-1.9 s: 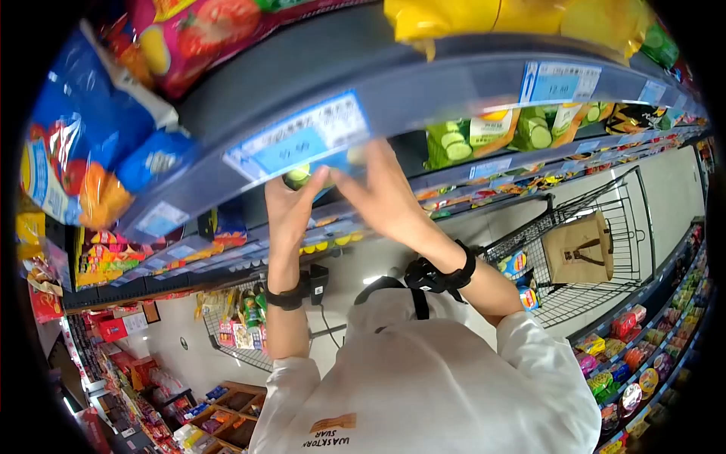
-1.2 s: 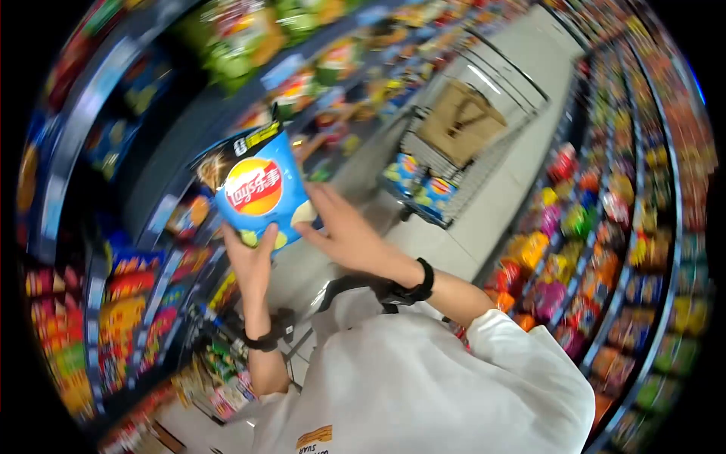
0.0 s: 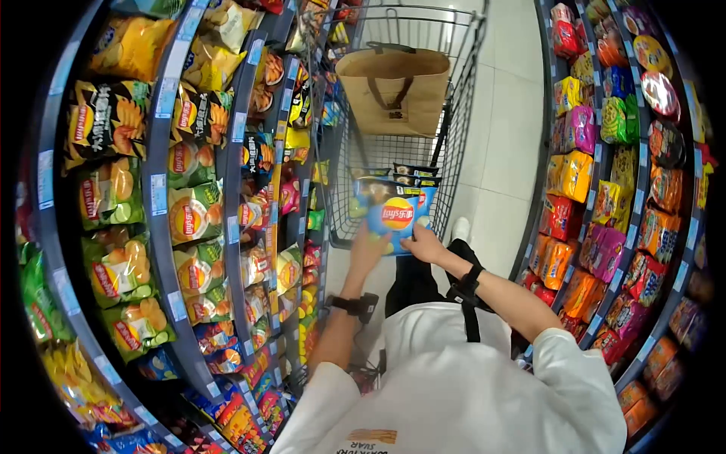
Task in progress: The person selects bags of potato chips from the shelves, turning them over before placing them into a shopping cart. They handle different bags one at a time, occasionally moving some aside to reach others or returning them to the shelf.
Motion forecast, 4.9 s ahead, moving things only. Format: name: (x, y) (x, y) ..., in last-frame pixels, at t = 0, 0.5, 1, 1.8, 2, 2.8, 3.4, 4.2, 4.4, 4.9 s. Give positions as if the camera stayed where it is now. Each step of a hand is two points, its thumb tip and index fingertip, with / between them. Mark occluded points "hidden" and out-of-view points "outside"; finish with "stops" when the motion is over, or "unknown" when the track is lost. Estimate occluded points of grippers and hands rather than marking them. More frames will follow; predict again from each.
blue Lay's chip bag: (391, 212) (386, 201) (376, 197) (371, 202) stops
green Lay's cucumber chip bag: (136, 326) (136, 326) (136, 326) (136, 326) (136, 326) (136, 326) (136, 326) (150, 345) (160, 361) (218, 397)
left hand: (391, 237)/(372, 218) (372, 212)/(355, 201) (369, 220)/(361, 211) (383, 356)/(376, 345) (361, 372)/(356, 364) (260, 399)/(254, 391) (170, 359)/(155, 359) (162, 352)/(154, 355) (175, 372)/(165, 371) (238, 419)/(226, 406)
right hand: (401, 241)/(408, 230) (378, 217)/(386, 213) (373, 226)/(378, 215) (390, 336)/(381, 334) (365, 368)/(359, 365) (238, 396)/(232, 383) (151, 341)/(134, 323) (162, 352)/(138, 335) (166, 367)/(142, 342) (232, 418)/(218, 397)

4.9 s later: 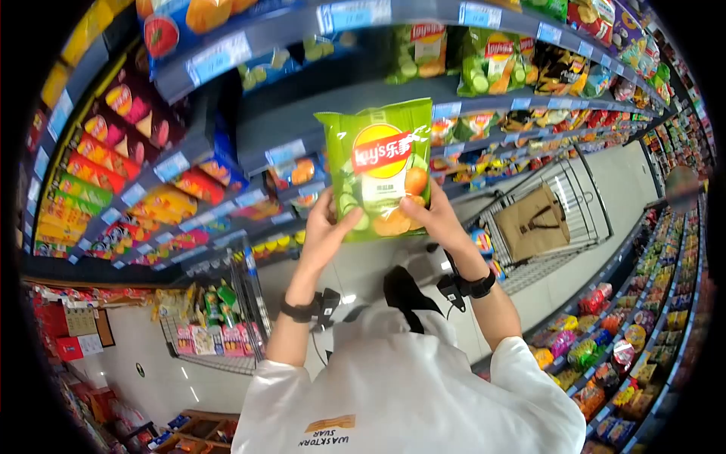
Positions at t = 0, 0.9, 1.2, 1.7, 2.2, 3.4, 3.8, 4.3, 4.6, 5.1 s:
green Lay's cucumber chip bag: (380, 168) (528, 295) (528, 274) (518, 280) (513, 258) (504, 258) stops
left hand: (360, 210)/(349, 183) (530, 286)/(541, 262) (533, 285)/(528, 276) (521, 275)/(515, 269) (514, 248)/(508, 243) (530, 265)/(527, 265) (487, 267)/(488, 266) (402, 270)/(403, 268) (388, 242)/(392, 239) (432, 168)/(434, 159)
right hand: (401, 201)/(402, 171) (555, 306)/(562, 278) (546, 295)/(545, 281) (530, 288)/(528, 287) (523, 260)/(526, 265) (533, 270)/(531, 265) (494, 285)/(490, 275) (420, 273)/(411, 268) (418, 224)/(411, 219) (493, 131)/(490, 122)

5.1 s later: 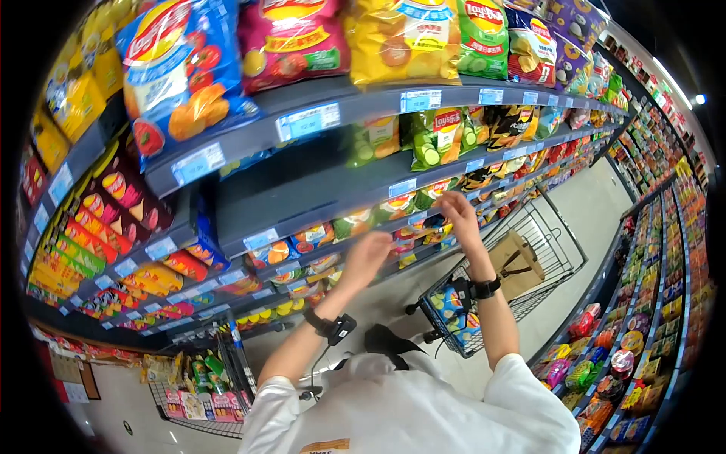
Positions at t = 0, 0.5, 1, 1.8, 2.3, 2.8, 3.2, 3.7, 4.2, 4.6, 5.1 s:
green Lay's cucumber chip bag: (437, 137) (435, 143) (428, 146) (459, 302) (517, 386) (503, 378) (502, 355) (484, 303) (489, 304) stops
left hand: (389, 247)/(391, 238) (439, 161)/(415, 137) (437, 157)/(420, 140) (447, 336)/(450, 305) (529, 395)/(545, 373) (514, 398)/(511, 385) (515, 364)/(510, 356) (500, 293)/(495, 288) (501, 296)/(495, 289) (492, 303)/(491, 291) (507, 305)/(505, 306)
right hand: (444, 203)/(442, 193) (457, 150)/(472, 133) (449, 160)/(465, 139) (467, 337)/(481, 311) (540, 401)/(560, 375) (529, 398)/(518, 388) (529, 362)/(516, 361) (502, 302)/(495, 305) (505, 302)/(509, 304) (501, 305)/(504, 304) (524, 316)/(519, 313)

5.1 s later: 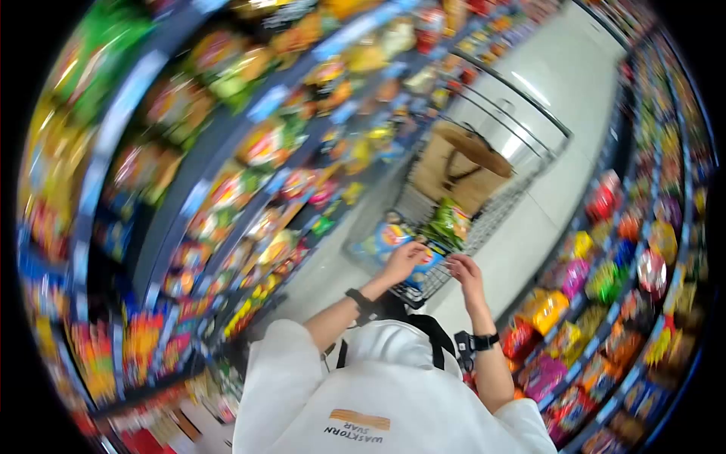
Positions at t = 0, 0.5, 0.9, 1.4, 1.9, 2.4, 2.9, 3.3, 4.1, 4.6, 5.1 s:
green Lay's cucumber chip bag: (142, 176) (142, 176) (142, 176) (142, 176) (142, 176) (157, 195) (140, 257) (194, 292) (469, 322) (451, 255) (413, 217)
left hand: (425, 252)/(426, 251) (331, 348)/(333, 342) (293, 365)/(293, 362) (187, 294)/(185, 282) (147, 219)/(133, 211) (151, 206)/(149, 199) (147, 290)/(147, 278) (187, 341)/(181, 320) (449, 363)/(448, 345) (431, 271)/(430, 256) (400, 205)/(394, 202)
right hand: (456, 262)/(452, 256) (357, 325)/(349, 319) (302, 348)/(294, 346) (208, 266)/(205, 252) (160, 181)/(157, 165) (153, 188)/(155, 173) (152, 281)/(148, 262) (211, 333)/(216, 295) (487, 366)/(493, 345) (458, 281)/(470, 269) (421, 224)/(425, 225)

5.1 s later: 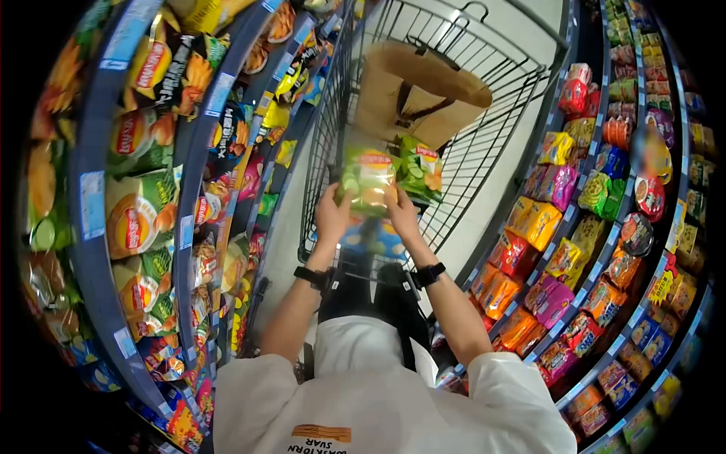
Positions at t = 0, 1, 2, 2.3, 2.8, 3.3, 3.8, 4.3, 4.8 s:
green Lay's cucumber chip bag: (370, 179) (359, 169) stops
green Lay's cucumber chip bag: (45, 284) (45, 284) (45, 284) (45, 284) (45, 284) (45, 284) (61, 294) (79, 366) (181, 418)
left hand: (349, 188)/(339, 182) (392, 274)/(393, 268) (271, 422)/(268, 419) (247, 417)/(245, 413) (205, 425)/(203, 420) (122, 392)/(108, 378) (76, 319)/(59, 301) (94, 388)/(85, 372) (217, 432)/(193, 416)
right hand: (385, 196)/(389, 190) (418, 265)/(408, 252) (263, 419)/(260, 414) (242, 422)/(239, 415) (193, 421)/(188, 413) (71, 346)/(54, 327) unknown

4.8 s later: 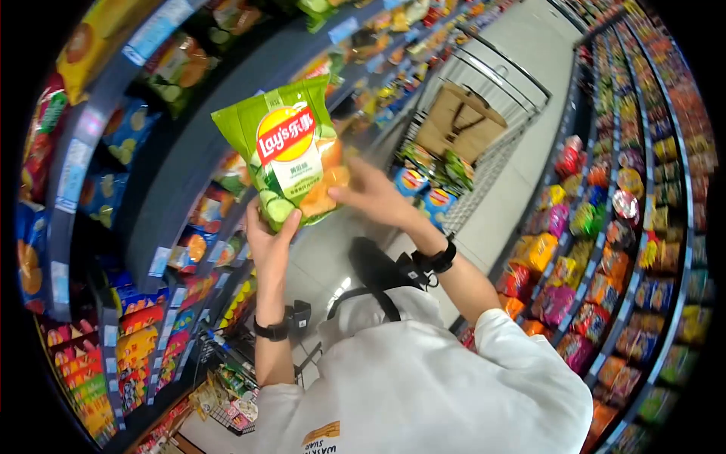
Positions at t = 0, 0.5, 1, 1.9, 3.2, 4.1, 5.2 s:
green Lay's cucumber chip bag: (288, 153) (433, 213) (491, 200) (431, 151) (424, 154) (424, 154) hidden
left hand: (295, 209)/(272, 190) (426, 253)/(407, 229) (486, 221)/(467, 203) (429, 153)/(419, 150) (440, 231)/(441, 225) (306, 358)/(302, 349) (166, 186)/(163, 171)
right hand: (330, 193)/(331, 160) (457, 248)/(460, 227) (510, 225)/(511, 214) (444, 161)/(448, 161) (452, 207)/(445, 204) (303, 336)/(298, 336) (214, 87)/(211, 79)

